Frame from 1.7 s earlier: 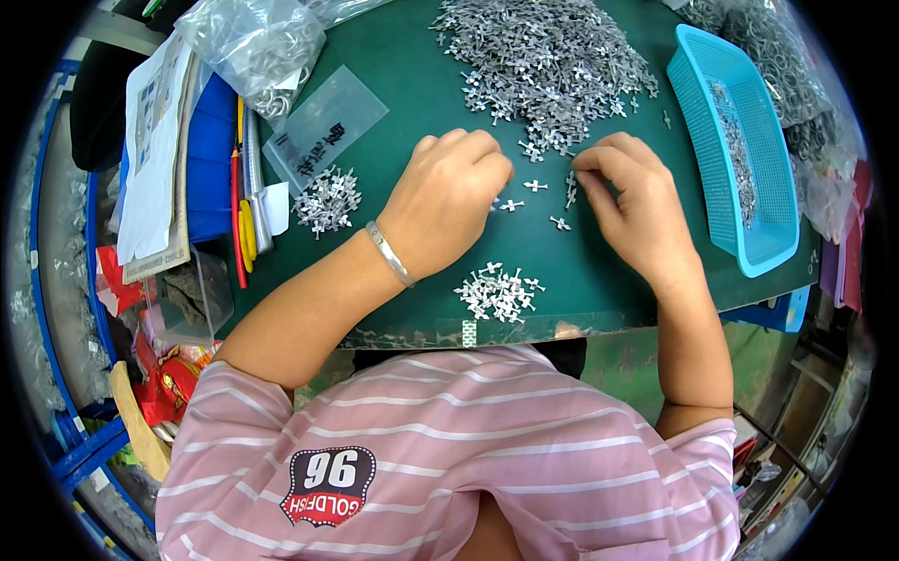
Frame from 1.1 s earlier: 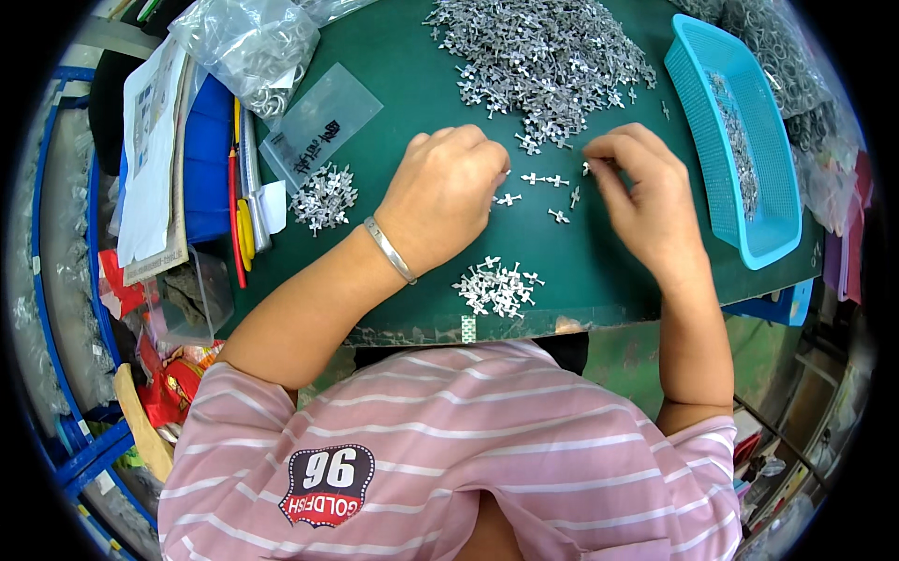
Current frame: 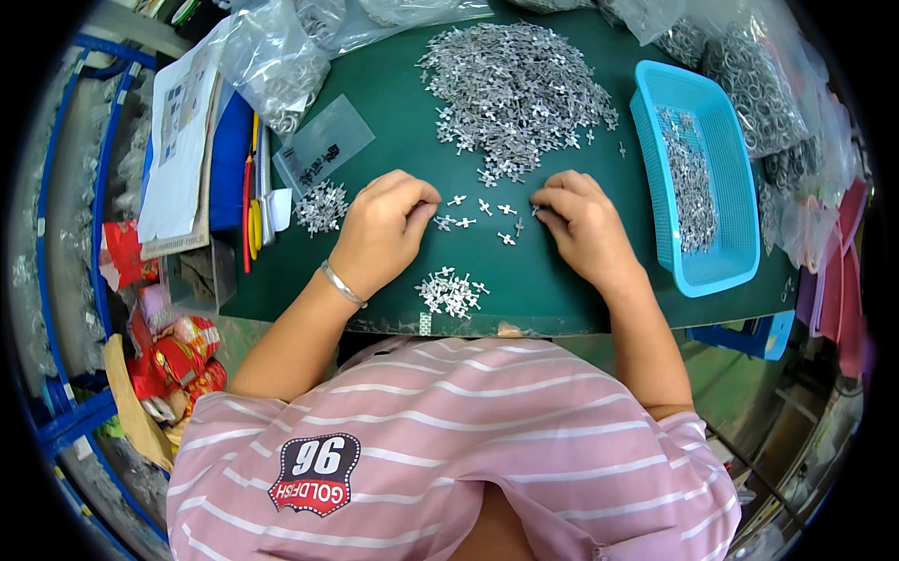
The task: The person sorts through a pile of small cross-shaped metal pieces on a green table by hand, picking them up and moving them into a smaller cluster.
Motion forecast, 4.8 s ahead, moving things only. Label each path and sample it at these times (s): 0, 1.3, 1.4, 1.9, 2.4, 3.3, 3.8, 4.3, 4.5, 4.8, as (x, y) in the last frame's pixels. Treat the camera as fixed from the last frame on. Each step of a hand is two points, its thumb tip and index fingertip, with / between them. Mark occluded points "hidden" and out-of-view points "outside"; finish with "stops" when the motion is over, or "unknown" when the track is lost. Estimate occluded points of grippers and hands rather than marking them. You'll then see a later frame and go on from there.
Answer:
small silver metal cross: (485, 208) (485, 208) (485, 208) (485, 208) (485, 208) (458, 211) (442, 254) hidden hidden hidden
small silver metal cross: (518, 226) (534, 239) (530, 231) hidden hidden hidden hidden hidden hidden hidden
left hand: (428, 204)/(432, 197) (454, 191)/(457, 186) (429, 199)/(433, 192) (450, 222)/(449, 215) (422, 223)/(423, 216) (454, 213)/(458, 204) (436, 244)/(441, 241) (461, 193)/(466, 188) (455, 208)/(460, 204) (460, 272)/(464, 254)
right hand: (549, 209)/(544, 197) (546, 241)/(549, 231) (540, 239)/(542, 231) (521, 237)/(522, 230) (488, 230)/(491, 224) (493, 208)/(492, 204) (502, 224)/(500, 219) (489, 238)/(488, 234) (484, 271)/(486, 268) (500, 265)/(501, 264)

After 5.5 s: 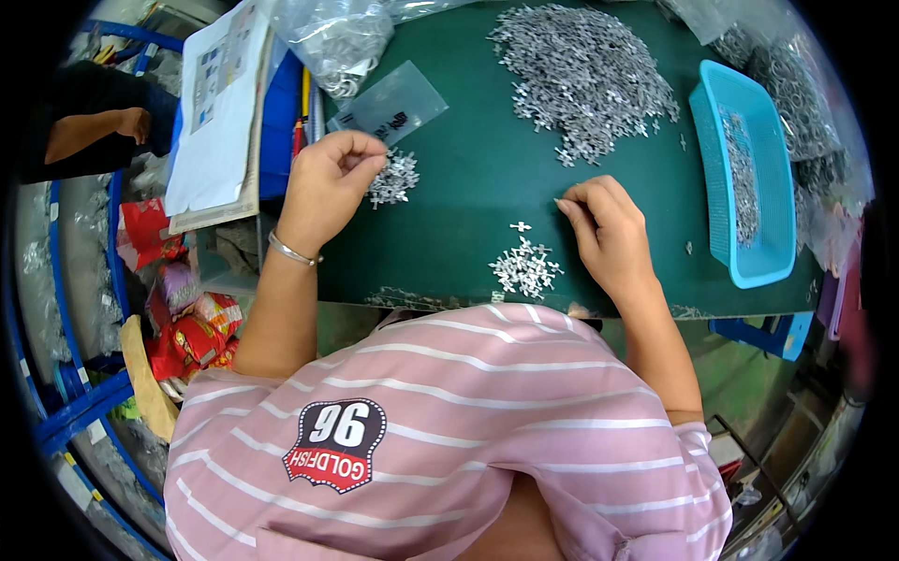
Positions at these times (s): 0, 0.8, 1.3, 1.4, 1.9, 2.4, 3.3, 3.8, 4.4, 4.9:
small silver metal cross: (583, 209) (583, 209) (568, 235) (550, 248) hidden hidden hidden hidden hidden hidden
small silver metal cross: (581, 189) (581, 189) (581, 189) (581, 189) (538, 238) hidden hidden hidden hidden hidden
small silver metal cross: (596, 192) (596, 192) (596, 192) (596, 192) (596, 192) (558, 223) hidden hidden hidden hidden
left hand: (376, 159)/(377, 150) (534, 211)/(539, 207) (511, 203)/(516, 196) (519, 216)/(521, 208) (504, 243)/(511, 236) (551, 166)/(558, 156) (525, 176)/(526, 168) (530, 195)/(535, 176) (403, 164)/(408, 156) (529, 183)/(531, 174)
right hand: (563, 205)/(570, 202) (591, 219)/(592, 213) (572, 245)/(574, 241) (563, 253)/(564, 249) (557, 238)/(555, 232) (570, 232)/(565, 221) (565, 192)/(570, 186) (569, 185)/(574, 180) (694, 378)/(694, 362) outside/(736, 557)

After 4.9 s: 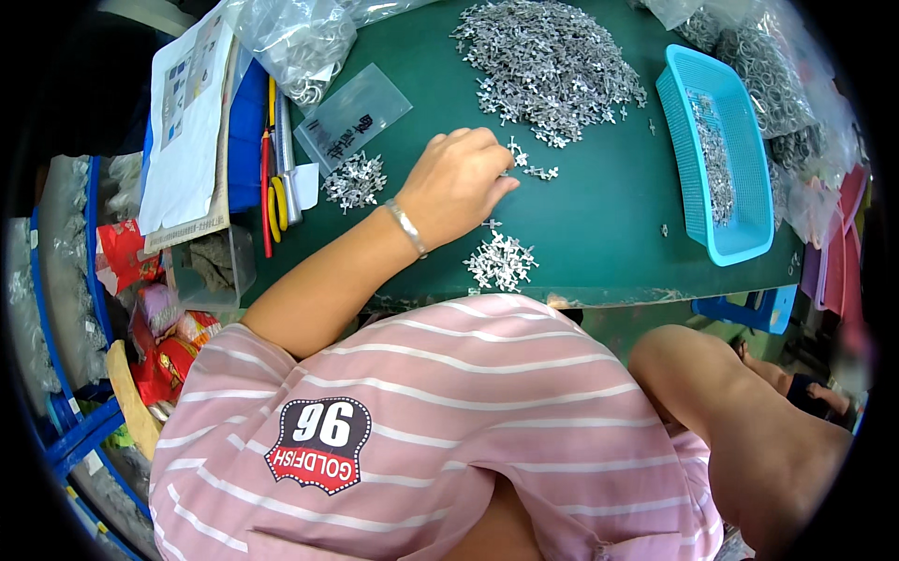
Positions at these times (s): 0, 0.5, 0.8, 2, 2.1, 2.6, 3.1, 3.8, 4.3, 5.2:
left hand: (500, 178)/(502, 169) (487, 162)/(488, 155) (472, 157)/(471, 151) (485, 179)/(481, 172) (481, 173)/(478, 167) (515, 183)/(519, 175) (499, 194)/(508, 187) (502, 194)/(505, 187) (484, 153)/(492, 138) (503, 158)/(504, 149)
right hand: (741, 554)/(747, 532) (530, 163)/(524, 155) (523, 181)/(520, 176) (530, 181)/(533, 178) (540, 177)/(543, 173) (550, 193)/(551, 185) (552, 209)/(553, 197) (580, 177)/(577, 170) (532, 162)/(532, 155) (572, 167)/(572, 163)

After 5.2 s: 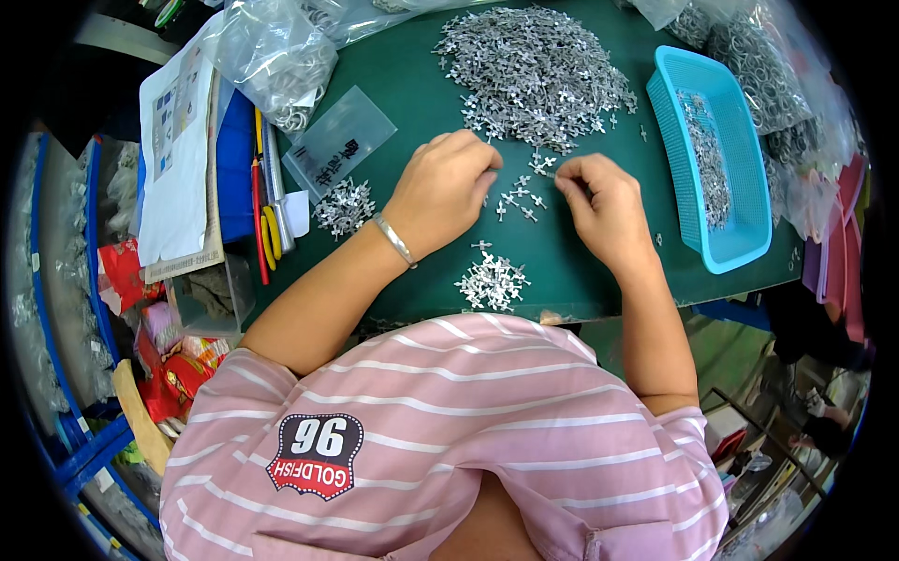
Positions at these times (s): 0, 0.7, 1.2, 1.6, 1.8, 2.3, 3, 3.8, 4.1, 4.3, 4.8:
left hand: (492, 175)/(492, 167) (493, 171)/(494, 165) (521, 168)/(532, 159) (506, 168)/(507, 163) (488, 147)/(490, 144) (500, 171)/(500, 168) (521, 233)/(522, 219) (477, 170)/(481, 163) (495, 166)/(496, 164) (498, 167)/(499, 162) (492, 174)/(505, 179)
right hand: (562, 181)/(563, 176) (542, 172)/(544, 166) (559, 199)/(559, 190) (550, 171)/(544, 162) (574, 167)/(569, 160) (554, 169)/(547, 165) (530, 239)/(531, 231) (541, 182)/(540, 176) (557, 180)/(558, 175) (544, 182)/(546, 182) (544, 199)/(545, 198)

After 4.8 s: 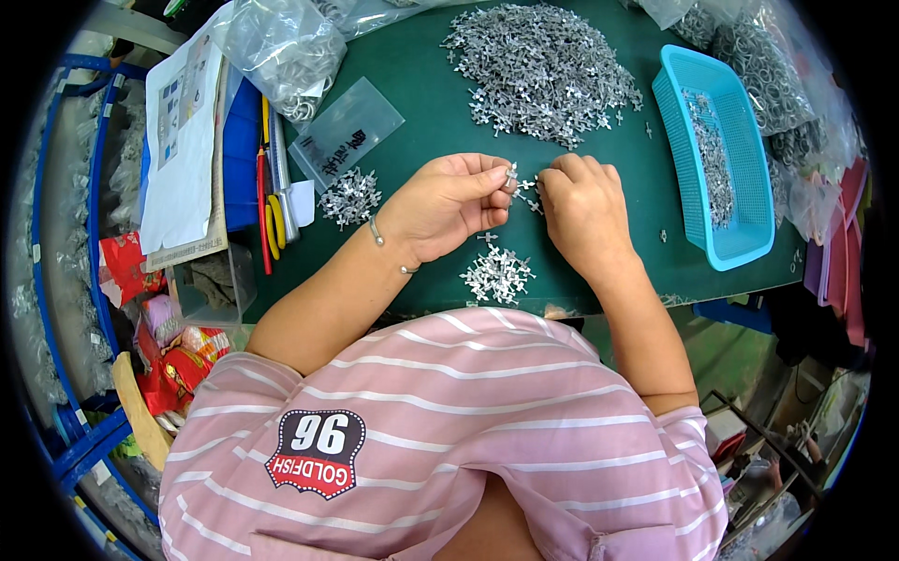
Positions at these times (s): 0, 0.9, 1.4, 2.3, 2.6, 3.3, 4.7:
left hand: (498, 166)/(511, 172) (473, 193)/(475, 187) (482, 198)/(480, 194) (472, 194)/(472, 189) (490, 197)/(493, 193) (487, 215)/(491, 213) (486, 225)/(489, 213)
right hand: (549, 193)/(551, 193) (512, 205)/(512, 200) (501, 191)/(502, 190) (538, 192)/(540, 187) (557, 222)/(557, 216) (537, 252)/(536, 246) (519, 211)/(518, 207)

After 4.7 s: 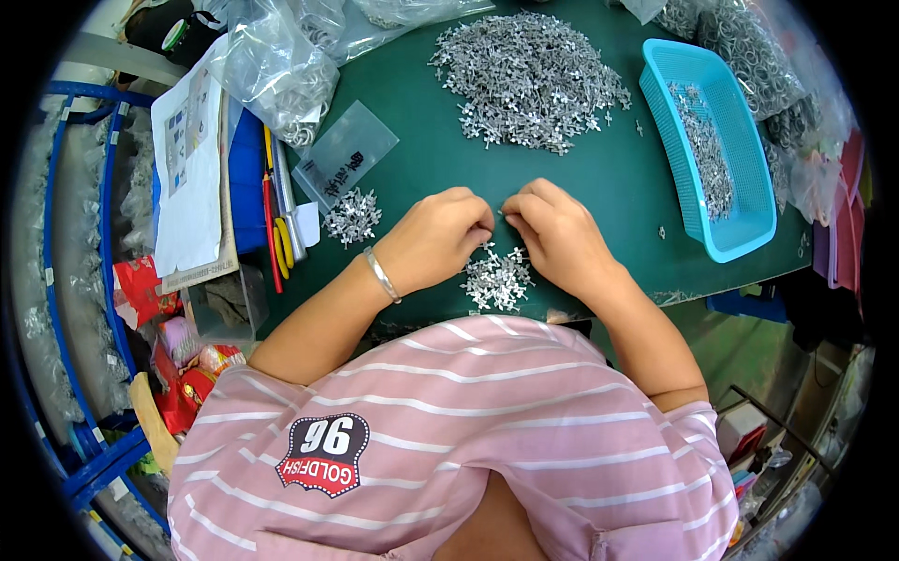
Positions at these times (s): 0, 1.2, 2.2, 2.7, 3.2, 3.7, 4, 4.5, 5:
left hand: (483, 235)/(486, 223) (495, 173)/(485, 122) (504, 144)/(501, 124) (505, 155)/(508, 139) (513, 167)/(512, 151) (508, 169)/(509, 151) (490, 168)/(493, 157) (466, 184)/(465, 169) (457, 193)/(456, 188)
right hand: (515, 219)/(513, 215) (520, 185)/(527, 129) (514, 142)/(506, 132) (526, 163)/(518, 148) (533, 161)/(524, 147) (535, 157)/(520, 146) (534, 158)/(507, 141) (516, 193)/(513, 183) (549, 178)/(547, 169)

